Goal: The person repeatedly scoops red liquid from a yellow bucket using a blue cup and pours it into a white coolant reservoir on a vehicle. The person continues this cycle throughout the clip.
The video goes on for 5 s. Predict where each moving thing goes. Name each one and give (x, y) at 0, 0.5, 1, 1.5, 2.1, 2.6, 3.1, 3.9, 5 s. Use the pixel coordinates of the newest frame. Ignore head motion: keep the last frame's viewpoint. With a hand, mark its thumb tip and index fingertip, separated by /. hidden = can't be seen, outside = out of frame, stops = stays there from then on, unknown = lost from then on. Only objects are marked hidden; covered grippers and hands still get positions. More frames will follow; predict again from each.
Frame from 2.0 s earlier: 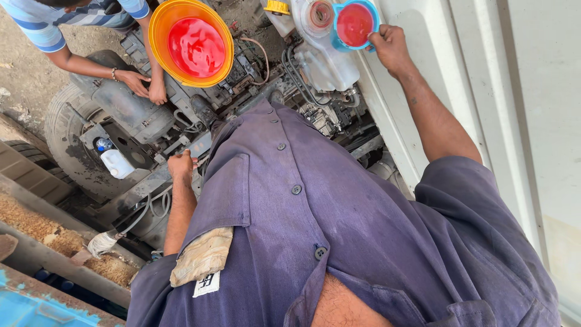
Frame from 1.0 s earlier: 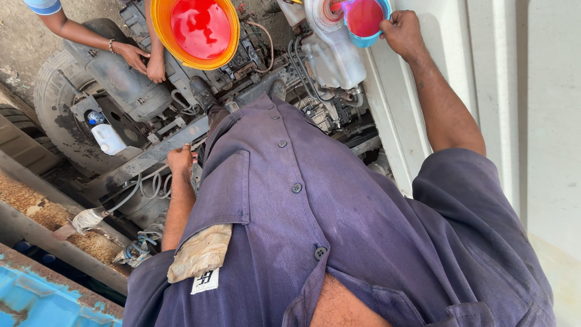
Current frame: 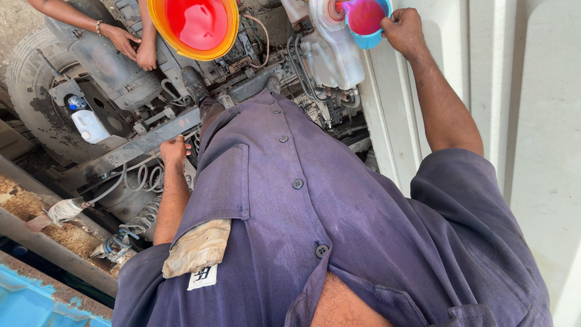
right hand: (384, 19)/(386, 31) (385, 17)/(386, 28) (384, 18)/(387, 28) (384, 17)/(388, 28) (382, 16)/(388, 24) (382, 14)/(388, 22) (381, 14)/(389, 16) (378, 11)/(386, 5) unknown

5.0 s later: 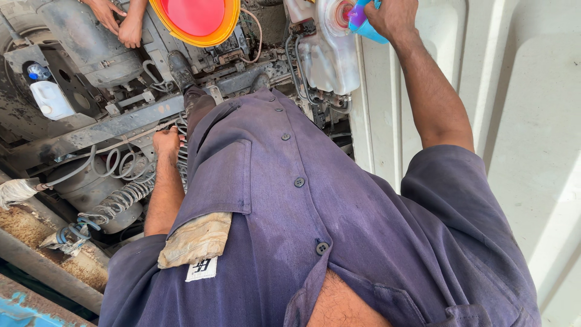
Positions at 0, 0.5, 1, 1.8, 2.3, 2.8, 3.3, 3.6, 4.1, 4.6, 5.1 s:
blue plastic cup: hidden hidden (361, 14) (206, 7) (207, 4) (209, 1) outside outside outside outside outside
left hand: (176, 125)/(178, 131) (175, 124)/(178, 131) (189, 112)/(182, 123) (214, 120)/(181, 124) (206, 129)/(181, 136) (201, 124)/(176, 130) (206, 110)/(180, 115) (195, 105)/(183, 114) (137, 113)/(131, 124) (147, 104)/(150, 119) (152, 95)/(150, 103)

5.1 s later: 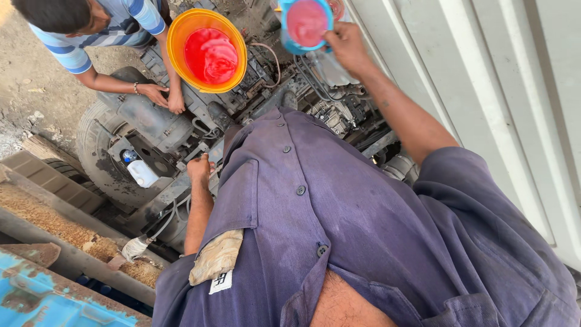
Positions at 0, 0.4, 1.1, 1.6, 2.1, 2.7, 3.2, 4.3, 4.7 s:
blue plastic cup: (305, 25) (366, 20) (363, 18) (363, 17) (365, 15) stops
left hand: (207, 150)/(208, 156) (215, 150)/(216, 156) (218, 156)/(222, 163) (219, 155)/(221, 161) (221, 156)/(224, 162) (222, 157)/(226, 163) stops
right hand: (323, 31)/(320, 38) (381, 24)/(379, 33) (383, 15)/(387, 24) (383, 13)/(387, 21) (383, 9)/(389, 16) (382, 5)/(388, 12) (379, 3)/(385, 10) outside outside

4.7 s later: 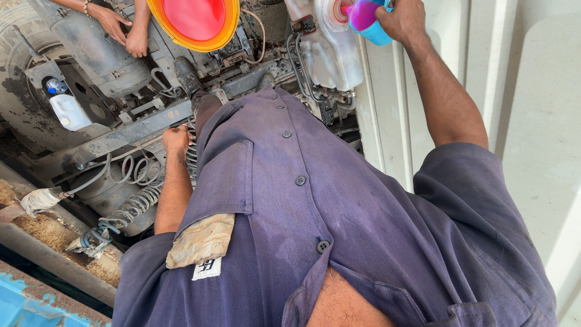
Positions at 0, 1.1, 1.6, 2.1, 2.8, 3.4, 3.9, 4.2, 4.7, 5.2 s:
blue plastic cup: (370, 20) (368, 16) (364, 13) (360, 9) (212, 15) (203, 17) (196, 18) (192, 19) outside outside
left hand: (185, 123)/(188, 131) (186, 124)/(189, 132) (188, 125)/(191, 133) (191, 123)/(195, 133) (218, 117)/(198, 124) (197, 126)/(176, 134) (194, 123)/(172, 132) (199, 124)/(176, 132) (204, 117)/(192, 125) (164, 118)/(162, 125)

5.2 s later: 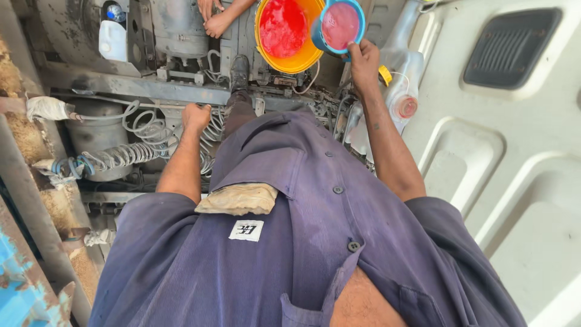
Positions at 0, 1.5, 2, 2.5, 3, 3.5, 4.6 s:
blue plastic cup: (339, 26) (406, 127) stops
left hand: (211, 103)/(203, 107) (225, 94)/(221, 99) (225, 102)/(221, 107) (222, 107)/(218, 111) (221, 109)/(218, 115) (221, 112)/(218, 116) (222, 114)/(218, 117)
right hand: (350, 41)/(343, 45) (413, 139)/(406, 141) (418, 140)/(413, 145) (419, 140)/(416, 147) (419, 137)/(416, 143) (419, 135)/(417, 141) (422, 132)/(423, 135)

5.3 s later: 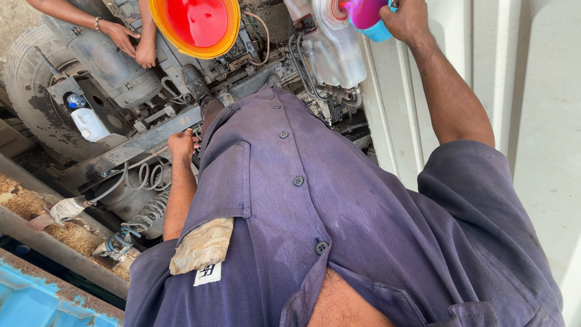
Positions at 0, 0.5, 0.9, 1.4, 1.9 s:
right hand: (385, 8)/(390, 9) (384, 6)/(389, 6) (382, 4)/(389, 3) (379, 1)/outside outside

